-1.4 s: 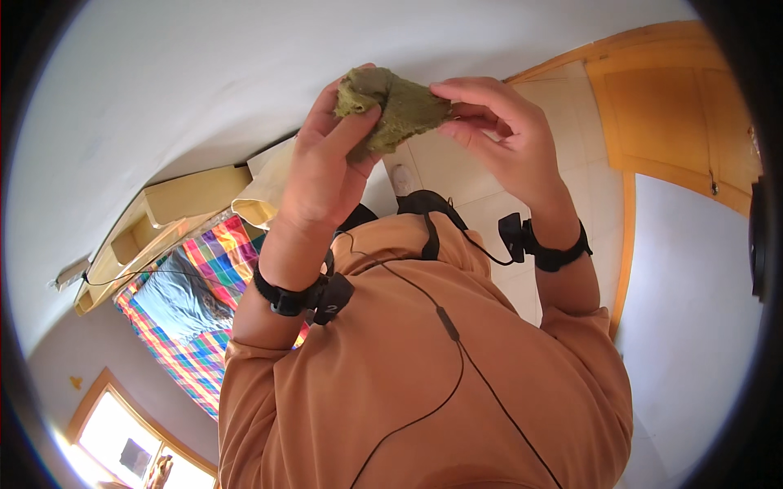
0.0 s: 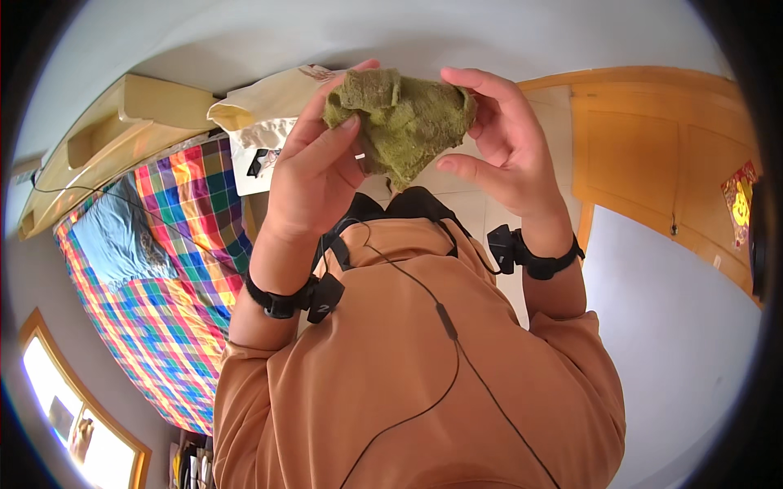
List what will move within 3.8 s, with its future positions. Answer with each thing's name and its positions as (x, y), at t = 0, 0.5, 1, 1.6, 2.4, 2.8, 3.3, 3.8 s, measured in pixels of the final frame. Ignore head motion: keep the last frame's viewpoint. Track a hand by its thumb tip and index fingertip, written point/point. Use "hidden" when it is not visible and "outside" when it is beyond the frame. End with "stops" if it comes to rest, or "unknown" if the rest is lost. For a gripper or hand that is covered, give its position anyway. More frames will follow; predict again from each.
olive green cloth: (401, 122) (538, 120) (547, 132) (541, 117) (553, 118) (559, 129) (559, 134) (548, 144)
left hand: (351, 114)/(365, 66) (504, 145)/(492, 81) (506, 92)/(538, 84) (530, 110)/(516, 75) (545, 113)/(538, 80) (540, 124)/(541, 99) (536, 128)/(539, 101) (509, 127)/(531, 141)
right hand: (445, 149)/(452, 79) (589, 113)/(583, 97) (568, 156)/(578, 156) (571, 130)/(564, 91) (582, 129)/(594, 105) (595, 126)/(608, 109) (605, 136)/(608, 106) (585, 123)/(573, 119)

